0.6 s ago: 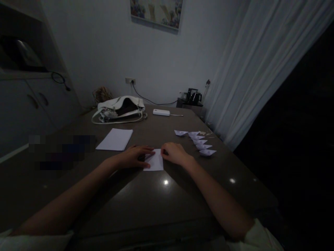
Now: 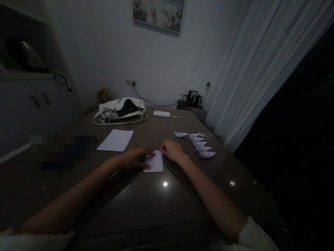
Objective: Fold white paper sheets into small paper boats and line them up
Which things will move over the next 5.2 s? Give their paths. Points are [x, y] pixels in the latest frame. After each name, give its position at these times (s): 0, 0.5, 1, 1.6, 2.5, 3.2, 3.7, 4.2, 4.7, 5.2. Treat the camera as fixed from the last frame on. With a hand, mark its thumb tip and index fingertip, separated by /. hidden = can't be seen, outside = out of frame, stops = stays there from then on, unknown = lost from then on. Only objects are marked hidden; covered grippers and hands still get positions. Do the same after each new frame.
folded white paper sheet: [154, 162] [154, 160] [154, 157] [148, 150] [148, 150] [153, 156] [154, 157] [154, 156] [153, 156] [152, 154]
left hand: [150, 168]/[156, 154] [150, 166]/[154, 149] [151, 161]/[154, 140] [148, 144]/[145, 148] [147, 143]/[148, 141] [154, 150]/[153, 150] [153, 149]/[153, 148] [153, 149]/[153, 148] [153, 148]/[152, 149] [152, 146]/[150, 146]
right hand: [163, 149]/[162, 150] [166, 147]/[162, 147] [160, 148]/[160, 147] [156, 152]/[157, 151] [157, 153]/[156, 152] [157, 148]/[158, 146] stops

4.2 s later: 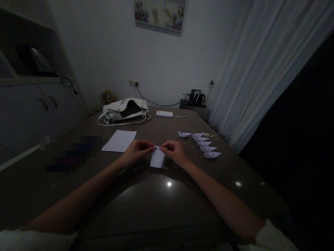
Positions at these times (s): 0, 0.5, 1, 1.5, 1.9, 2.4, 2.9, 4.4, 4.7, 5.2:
folded white paper sheet: [158, 157] [157, 157] [155, 155] [155, 152] [155, 153] [155, 153] [156, 155] [152, 151] [152, 150] [149, 163]
left hand: [156, 149]/[156, 149] [157, 149]/[156, 149] [155, 146]/[153, 146] [153, 144]/[151, 144] [153, 145]/[151, 145] [153, 145]/[151, 146] [154, 147]/[152, 148] [151, 142]/[148, 146] [151, 142]/[148, 146] [153, 155]/[151, 156]
right hand: [159, 148]/[161, 150] [159, 148]/[161, 149] [160, 147]/[161, 147] [161, 145]/[162, 145] [161, 145]/[163, 146] [161, 145]/[162, 146] [158, 149]/[163, 154] [156, 152]/[159, 162] [155, 155]/[159, 163] [158, 156]/[158, 154]

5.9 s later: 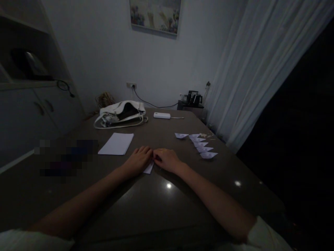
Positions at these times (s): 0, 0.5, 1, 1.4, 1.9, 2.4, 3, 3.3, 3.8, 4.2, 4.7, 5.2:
right hand: [155, 160]/[155, 160] [150, 176]/[151, 174] [156, 163]/[157, 163] [153, 165]/[155, 165] [150, 175]/[154, 173] [150, 174]/[150, 173] [153, 164]/[154, 164] [156, 158]/[156, 159] [155, 157]/[156, 156] [153, 165]/[155, 164] [152, 172]/[156, 169] [158, 160]/[162, 165]

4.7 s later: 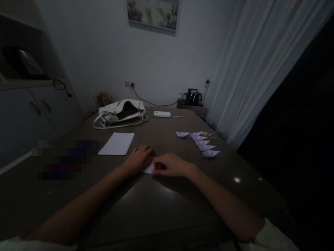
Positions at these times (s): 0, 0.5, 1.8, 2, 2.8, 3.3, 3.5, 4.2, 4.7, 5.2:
folded white paper sheet: [149, 167] [148, 165] [157, 161] [154, 157] [156, 159] [156, 165] [154, 163] [157, 163] stops
left hand: [153, 156]/[154, 155] [150, 157]/[147, 156] [154, 155]/[155, 149] [154, 152]/[154, 147] [155, 155]/[156, 152] [158, 160]/[156, 159] [156, 156]/[154, 156] [153, 159]/[149, 156] [153, 163]/[153, 160] [153, 166]/[157, 164]
right hand: [154, 172]/[158, 169] [160, 159]/[164, 164] [161, 155]/[161, 146] [163, 152]/[162, 143] [158, 154]/[159, 147] [156, 160]/[157, 155] [156, 160]/[157, 152] [160, 158]/[157, 156] [159, 161]/[156, 156] [158, 161]/[157, 157]

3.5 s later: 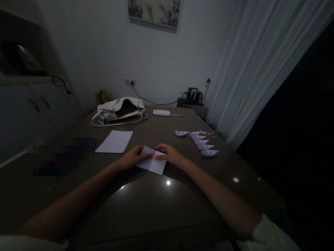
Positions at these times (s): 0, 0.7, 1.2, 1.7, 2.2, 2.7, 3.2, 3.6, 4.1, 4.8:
left hand: [155, 155]/[152, 155] [151, 157]/[147, 154] [151, 161]/[151, 158] [150, 164]/[155, 162] [151, 166]/[155, 163] [151, 165]/[155, 164] [151, 165]/[155, 164] [151, 165]/[155, 164] [150, 166]/[154, 164] [153, 157]/[152, 156]

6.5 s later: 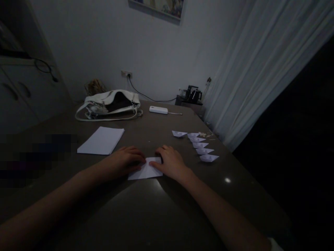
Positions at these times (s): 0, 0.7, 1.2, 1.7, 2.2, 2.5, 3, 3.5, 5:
left hand: [141, 166]/[146, 164] [141, 168]/[151, 166] [142, 169]/[151, 166] [140, 168]/[149, 169] [142, 168]/[145, 167] [142, 168]/[146, 167] [142, 168]/[147, 166] [141, 169]/[146, 170] [141, 169]/[148, 173]
right hand: [150, 163]/[156, 155] [154, 160]/[153, 160] [153, 159]/[154, 158] [150, 165]/[148, 163] [152, 172]/[149, 167] [151, 172]/[148, 167] [150, 172]/[148, 168] [152, 170]/[149, 168] [151, 164]/[148, 161]

